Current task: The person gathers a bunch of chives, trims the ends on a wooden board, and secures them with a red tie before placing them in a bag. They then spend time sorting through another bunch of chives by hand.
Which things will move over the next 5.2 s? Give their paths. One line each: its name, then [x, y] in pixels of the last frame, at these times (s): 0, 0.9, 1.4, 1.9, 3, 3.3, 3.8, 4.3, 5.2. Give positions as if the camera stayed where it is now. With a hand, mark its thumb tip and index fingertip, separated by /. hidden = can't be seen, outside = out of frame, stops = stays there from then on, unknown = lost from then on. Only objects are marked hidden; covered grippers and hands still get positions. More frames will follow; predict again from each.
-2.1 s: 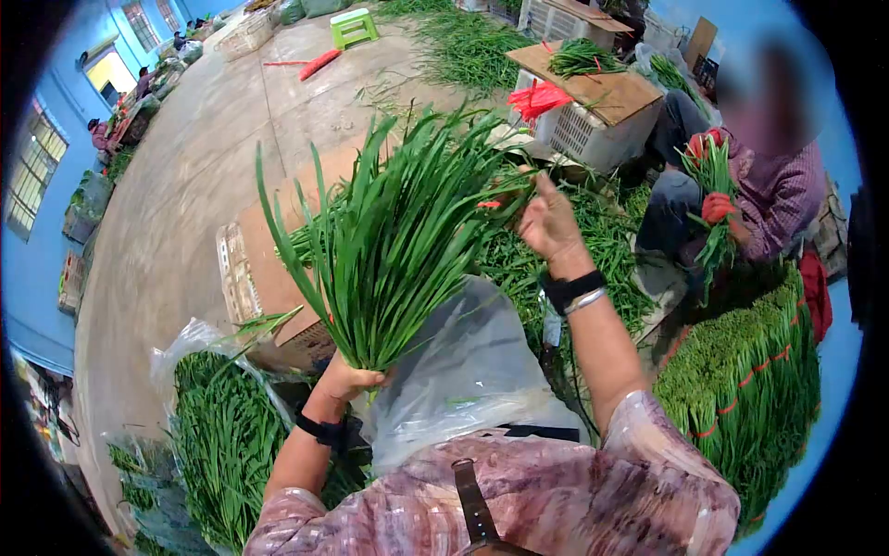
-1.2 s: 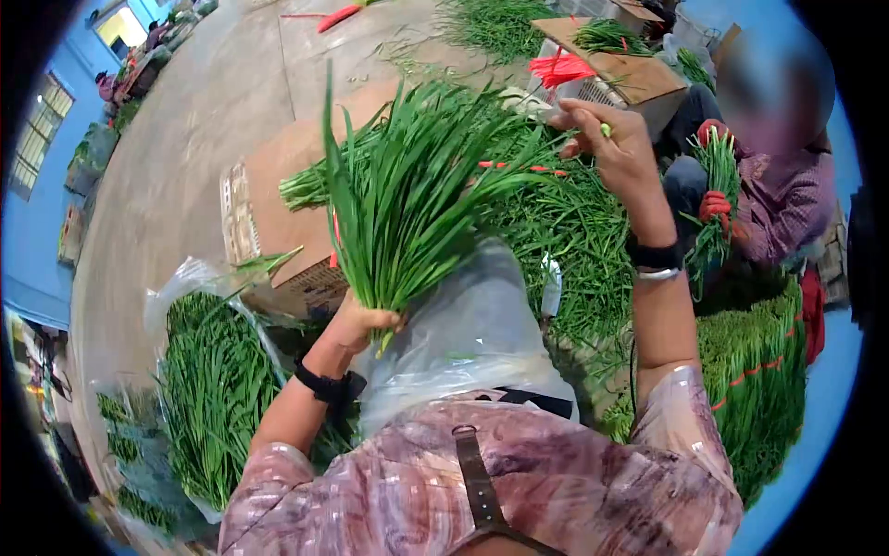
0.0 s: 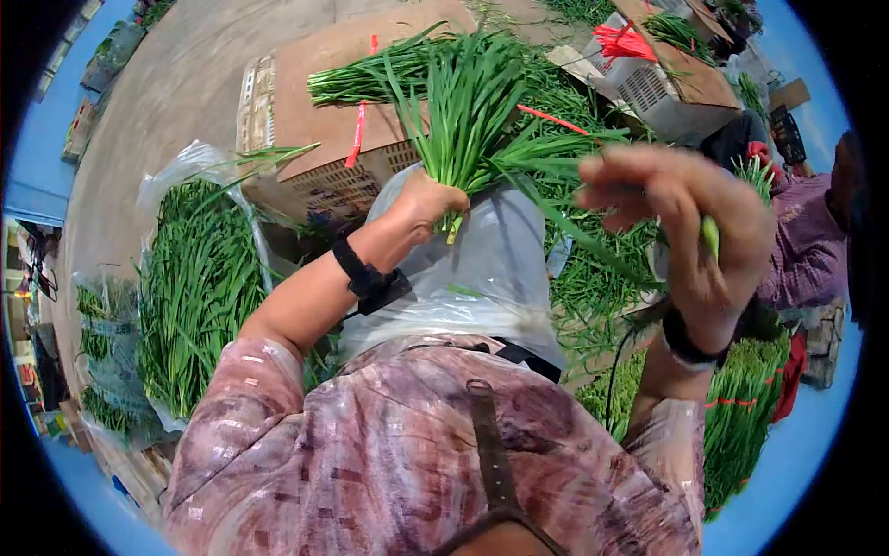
bunch of green chives: [463, 122] [484, 121] [541, 126] [497, 255] [500, 270] [534, 261] [510, 241] [527, 222] [498, 212]
single chive flower stalk: [639, 192] [680, 215] hidden hidden hidden hidden hidden hidden hidden
left hand: [467, 199]/[466, 186] [460, 209]/[470, 181] [460, 182]/[484, 139] [408, 228]/[435, 198] [407, 232]/[432, 209] [458, 207]/[481, 183] [452, 293]/[457, 285] [435, 293]/[446, 286] [421, 291]/[430, 278]
right hand: [646, 189]/[610, 161] [718, 220]/[743, 213] [578, 202]/[576, 197] [653, 266]/[657, 261] [627, 267]/[636, 266] [665, 262]/[669, 232] [646, 295]/[663, 252] [445, 313]/[420, 213] [457, 257]/[425, 213]

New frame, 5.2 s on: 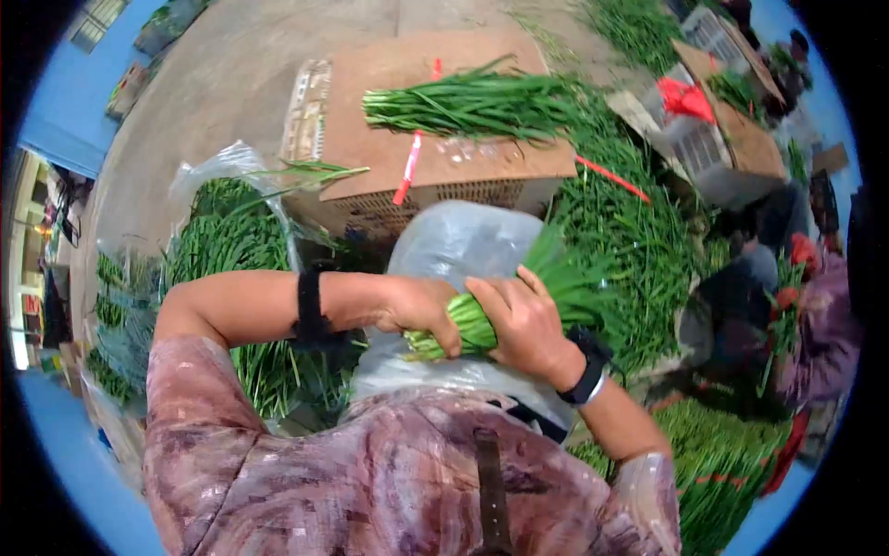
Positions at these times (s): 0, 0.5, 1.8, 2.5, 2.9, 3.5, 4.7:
bunch of green chives: [545, 289] [519, 183] [460, 22] [431, 81] [418, 82] [422, 93] [417, 89]
bunch of green chives: [472, 106] [472, 106] [457, 106] [443, 118] [439, 118] [436, 121] [423, 117]
left hand: [454, 358]/[465, 344] [475, 96]/[508, 192] [407, 112]/[416, 87] [412, 127]/[416, 99] [411, 127]/[415, 97] [405, 124]/[408, 87] [305, 62]/[302, 64]
right hand: [495, 324]/[472, 279] [534, 199]/[521, 140] [470, 32]/[455, 13] [419, 92]/[409, 73] [419, 93]/[401, 68] [415, 111]/[398, 64] [415, 113]/[403, 61]

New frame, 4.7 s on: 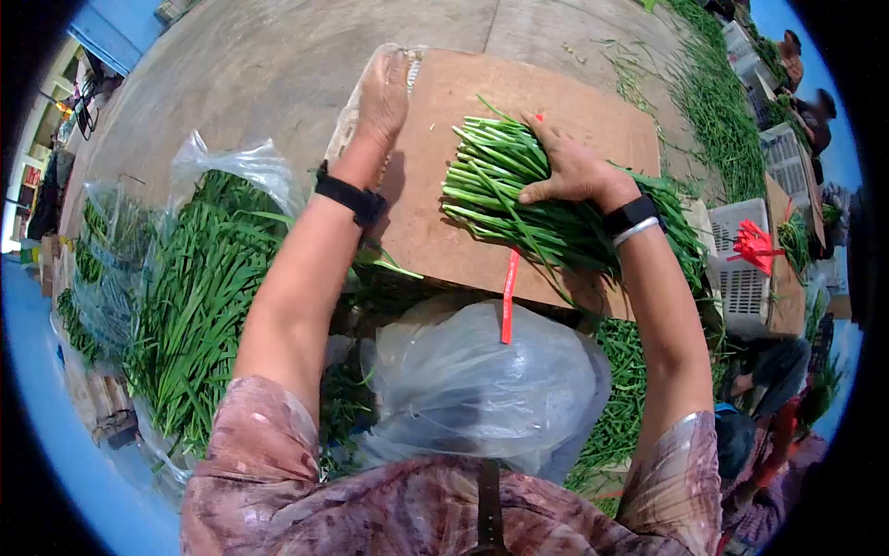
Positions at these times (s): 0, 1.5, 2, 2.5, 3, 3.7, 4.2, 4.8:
bunch of green chives: [535, 164] [534, 163] [533, 160] [534, 160] [538, 165] [537, 161] [534, 169] [566, 179]
single leafy chive stalk: [375, 260] [375, 260] [375, 260] [375, 260] [375, 260] [375, 260] [375, 260] [338, 275]
left hand: [397, 58]/[389, 56] [489, 126]/[489, 120] [471, 112]/[472, 106] [474, 144]/[478, 131] [513, 141]/[527, 129] [522, 278]/[506, 242] [518, 257]/[502, 233] [408, 277]/[402, 300]
right hand: [522, 199]/[527, 113] [522, 188]/[527, 122] [523, 185]/[529, 123] [522, 188]/[527, 123] [522, 186]/[528, 122] [518, 185]/[530, 124] [518, 195]/[523, 137] [555, 162]/[562, 127]

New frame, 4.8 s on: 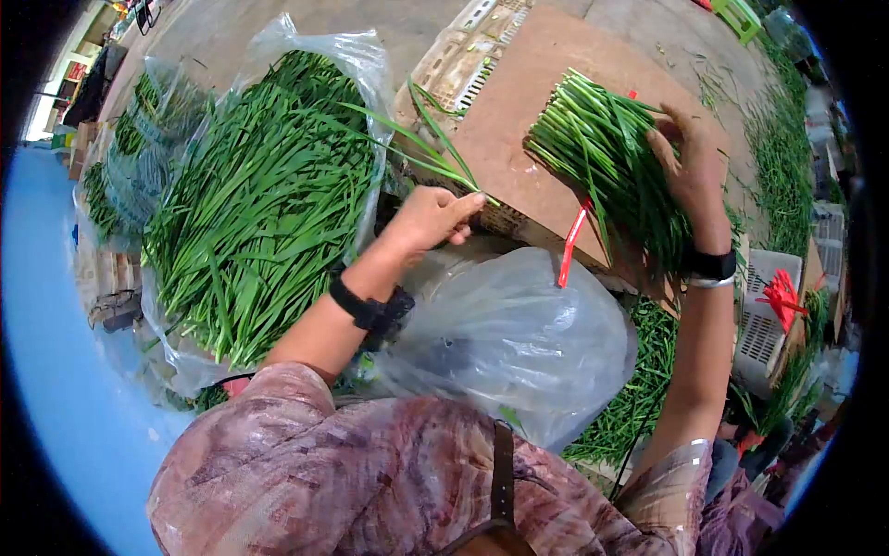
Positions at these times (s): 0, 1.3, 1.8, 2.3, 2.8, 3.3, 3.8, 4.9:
single leafy chive stalk: [433, 158] [606, 292] [681, 136] [681, 130] hidden hidden hidden hidden
left hand: [484, 194]/[469, 217] [539, 276]/[520, 277] [613, 110]/[635, 115] [656, 79]/[652, 61] [631, 115]/[623, 110] [621, 9]/[612, 22] [219, 79]/[242, 64] [305, 410]/[308, 417]
right hand: [648, 131]/[660, 105] [624, 289]/[627, 278] [670, 158]/[671, 154] [665, 164]/[668, 160] [742, 171]/[739, 169] [646, 132]/[647, 130] [638, 159]/[643, 132] [345, 331]/[335, 318]

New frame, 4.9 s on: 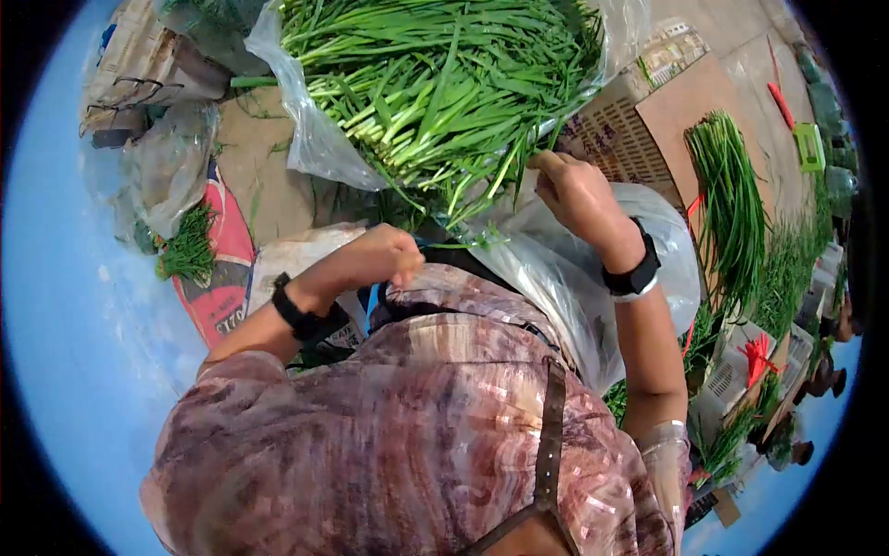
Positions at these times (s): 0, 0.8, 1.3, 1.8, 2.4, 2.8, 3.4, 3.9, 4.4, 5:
few loose chive stalks: [511, 174] [519, 175] [528, 187] [567, 185] [560, 176] [561, 169] [538, 171] [528, 158] [482, 143] hidden
left hand: [419, 262]/[412, 273] [483, 238]/[471, 229] [505, 244]/[487, 248] [468, 243]/[463, 234] [495, 181]/[488, 206] [503, 181]/[510, 201] [515, 233]/[495, 247] [526, 205]/[527, 228] [501, 209]/[498, 229] [343, 104]/[342, 74]
right hand: [547, 183]/[543, 167] [508, 203]/[510, 203] [502, 213]/[508, 220] [565, 176]/[560, 180] [542, 176]/[542, 185] [546, 178]/[545, 187] [531, 181]/[521, 188] [511, 174]/[511, 182] [497, 189]/[475, 155] [464, 99]/[411, 63]

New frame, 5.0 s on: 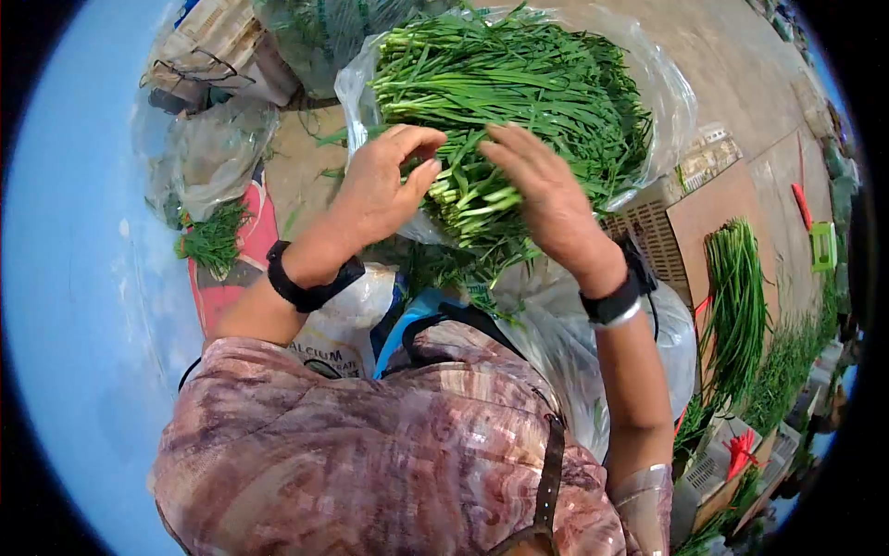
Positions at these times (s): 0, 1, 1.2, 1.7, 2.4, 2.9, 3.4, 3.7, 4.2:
bunch of leafy green chives: [507, 160] [538, 148] [539, 140] [540, 150] [707, 120] [771, 270] [708, 399] [697, 415] [678, 437]
left hand: [437, 165]/[441, 138] [466, 233]/[452, 141] [504, 176]/[488, 112] [525, 155]/[523, 118] [495, 235]/[511, 171] [691, 272]/[735, 133] [730, 378]/[702, 422] [706, 413]/[694, 448] [646, 448]/[649, 442]
right hand: [534, 187]/[501, 146] [515, 161]/[518, 132] [515, 159]/[526, 125] [517, 150]/[532, 117] [770, 92]/[767, 75] [841, 263]/[836, 235] [788, 356]/[784, 342] [761, 375]/[762, 364] [714, 466]/[721, 441]

